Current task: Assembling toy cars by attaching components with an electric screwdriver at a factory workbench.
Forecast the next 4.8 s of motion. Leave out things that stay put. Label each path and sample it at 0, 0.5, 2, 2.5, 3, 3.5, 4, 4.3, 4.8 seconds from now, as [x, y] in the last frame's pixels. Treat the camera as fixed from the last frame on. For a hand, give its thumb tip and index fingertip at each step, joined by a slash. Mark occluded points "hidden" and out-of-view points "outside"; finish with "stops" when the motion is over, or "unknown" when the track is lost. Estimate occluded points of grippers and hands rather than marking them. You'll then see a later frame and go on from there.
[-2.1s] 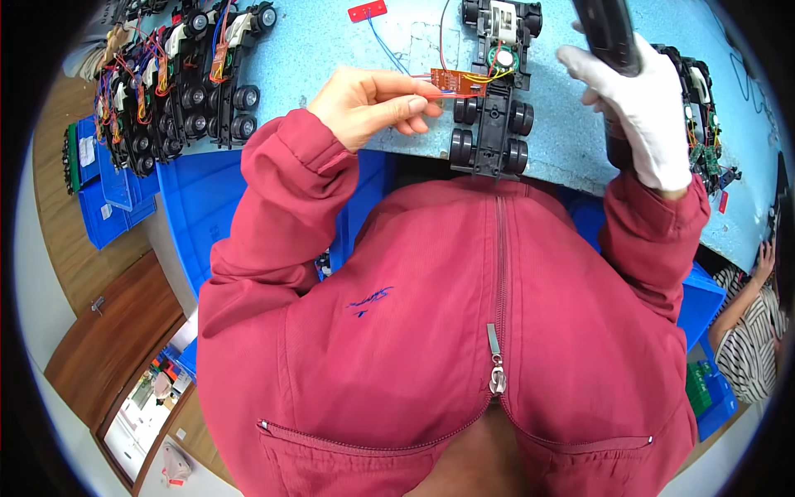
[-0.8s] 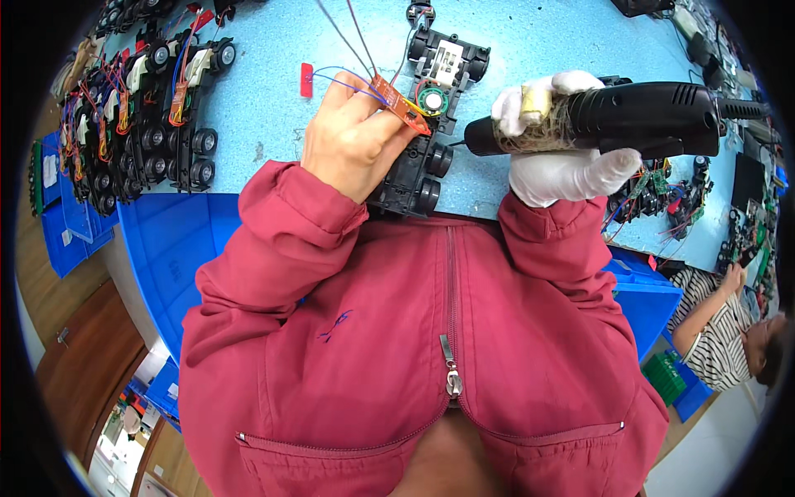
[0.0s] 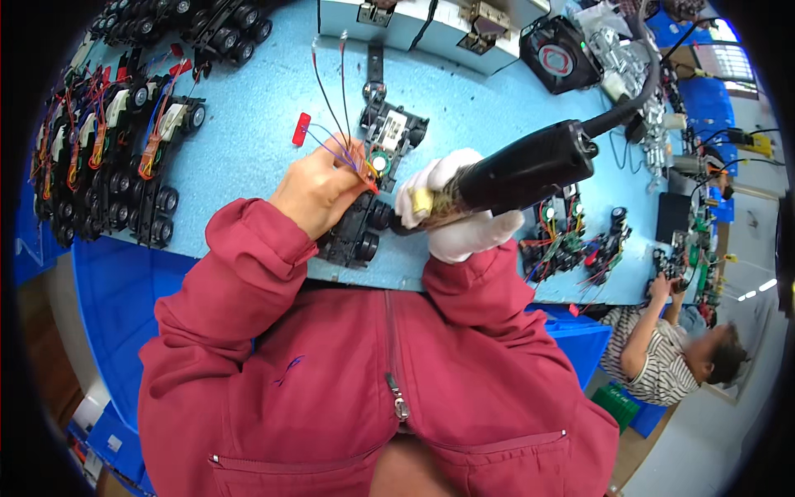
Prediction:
black electric screwdriver: [491, 184] [484, 163] [533, 163] outside [559, 138] [507, 152] [508, 180] [605, 47] [563, 113]
left hand: [358, 186]/[364, 179] [362, 181]/[370, 172] [360, 183]/[341, 164] [370, 209]/[358, 166] [378, 190]/[370, 145] [379, 193]/[370, 146] [373, 198]/[356, 153] [379, 183]/[359, 134] [377, 122]/[392, 113]
right hand: [533, 229]/[443, 178] [536, 208]/[442, 162] [573, 192]/[501, 137] outside [660, 179]/[567, 96] [591, 207]/[476, 116] [560, 237]/[445, 156] [660, 82]/[591, 17] [668, 147]/[551, 70]

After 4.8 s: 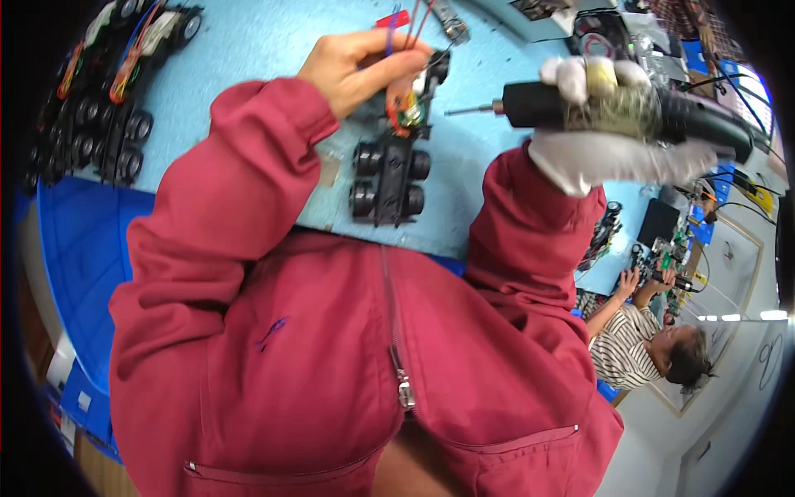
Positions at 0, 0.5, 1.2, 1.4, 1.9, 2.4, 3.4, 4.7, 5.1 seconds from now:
black electric screwdriver: [621, 114] [564, 149] [564, 133] [563, 112] outside [673, 120] [591, 113] [630, 2] [602, 122]
left hand: [411, 63]/[426, 57] [421, 59]/[427, 60] [412, 99]/[418, 64] [398, 109]/[394, 73] [394, 106]/[396, 84] [422, 159]/[420, 99] [436, 152]/[418, 95] [419, 154]/[429, 95] [410, 150]/[430, 90]
right hand: [703, 182]/[628, 74] [617, 224]/[547, 96] [609, 208]/[494, 101] [646, 173]/[519, 87] unknown

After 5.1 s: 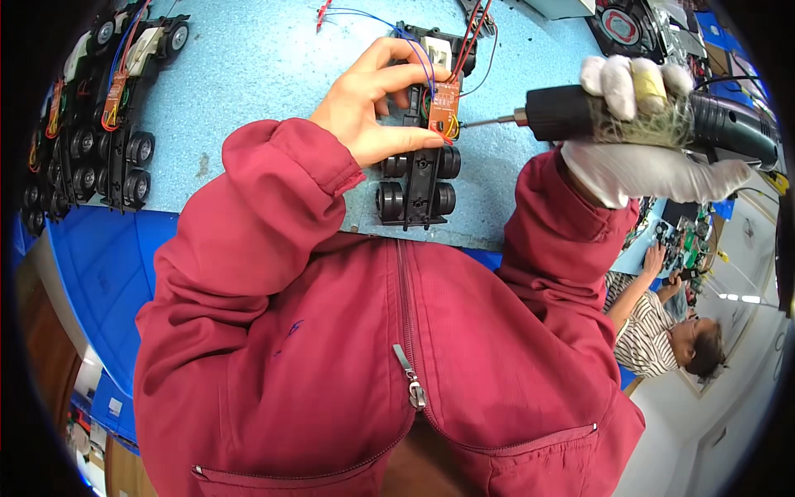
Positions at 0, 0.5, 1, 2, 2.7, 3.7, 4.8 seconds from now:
black electric screwdriver: [640, 119] [628, 98] [651, 128] [640, 213] [588, 151] [506, 127] [500, 145]
black toy truck chassis with wired circuit board: [579, 163] [579, 163] [579, 163] [579, 163] [555, 194] [442, 188] [447, 202]
right hand: [739, 204]/[683, 91] [738, 213]/[649, 81] [711, 218]/[599, 88] [652, 201]/[631, 202] [561, 153]/[571, 150] [468, 124]/[465, 127] [445, 174]/[467, 146]

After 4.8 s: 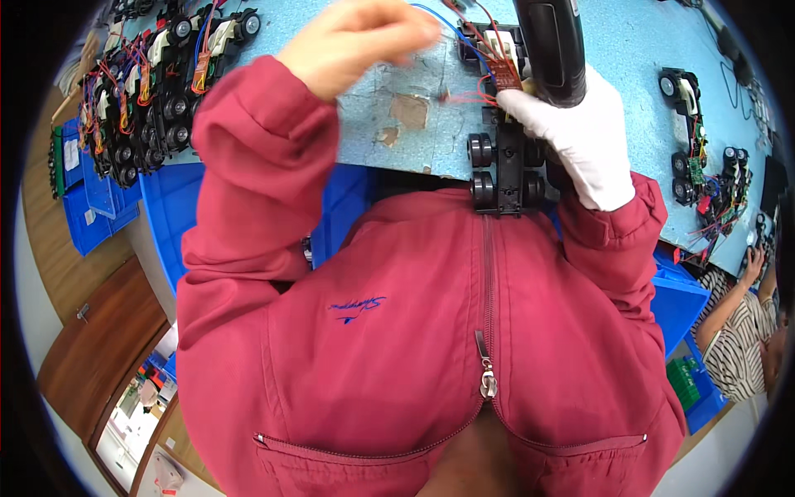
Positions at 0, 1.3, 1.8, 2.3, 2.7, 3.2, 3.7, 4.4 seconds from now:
black electric screwdriver: [555, 68] [693, 145] [649, 119] hidden hidden [657, 53] [645, 66] hidden
black toy truck chassis with wired circuit board: [503, 118] [474, 96] [472, 86] [480, 101] [482, 93] [489, 90] [488, 87] [480, 81]
left hand: [435, 44]/[435, 41] [472, 101]/[478, 89] [467, 85]/[460, 70] [466, 118]/[446, 81] [481, 98]/[457, 66] [487, 92]/[466, 58] [493, 94]/[468, 60] [482, 46]/[444, 12]
right hand: [506, 102]/[525, 75] [749, 213]/[701, 97] [697, 192]/[605, 68] unknown

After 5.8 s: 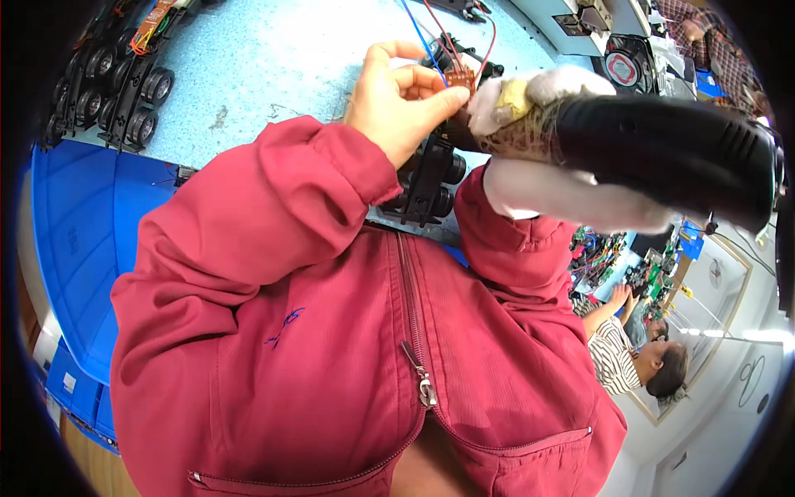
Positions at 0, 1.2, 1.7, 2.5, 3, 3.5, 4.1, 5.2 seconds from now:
black electric screwdriver: [602, 139] [700, 147] [635, 184] [630, 171] outside [673, 126] [622, 186] [644, 230]
left hand: [461, 92]/[418, 58] [442, 161]/[451, 105] [441, 168]/[458, 111] [446, 160]/[463, 106] [443, 175]/[459, 121] [435, 156]/[458, 109] [433, 157]/[460, 113] [396, 94]/[408, 6]
right hand: [658, 277]/[566, 101] [754, 244]/[735, 155] [692, 290]/[652, 191] [677, 295]/[623, 144] unknown

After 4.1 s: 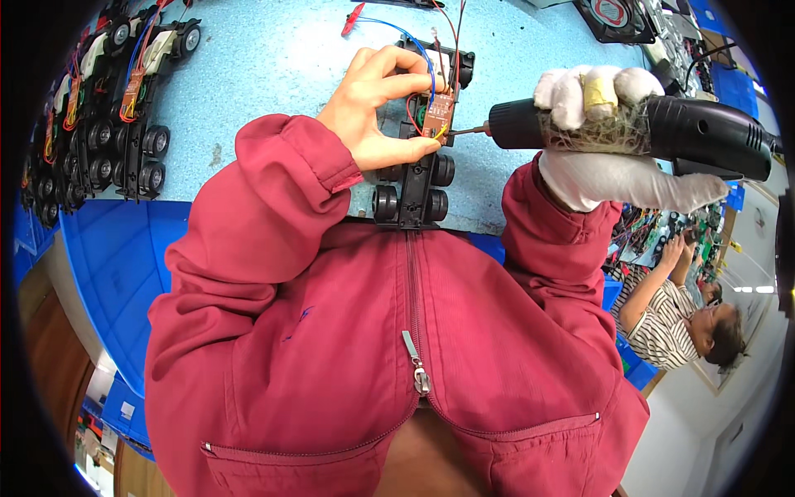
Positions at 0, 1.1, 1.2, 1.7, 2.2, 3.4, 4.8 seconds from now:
black electric screwdriver: [627, 128] [666, 177] [659, 169] [618, 224] [632, 160] [491, 109] [513, 143]
black toy truck chassis with wired circuit board: hidden [347, 85] [302, 49] hidden hidden hidden hidden
black toy truck chassis with wired circuit board: hidden hidden hidden [613, 162] [600, 165] [430, 130] [438, 136]
left hand: [424, 142]/[437, 91] [365, 90]/[349, 5] [318, 53]/outside unknown
right hand: [710, 210]/[647, 117] [704, 217]/[636, 160] [701, 198]/[637, 162] [628, 215]/[608, 220] [614, 147]/[613, 150] [445, 110]/[461, 114] [471, 170]/[477, 148]

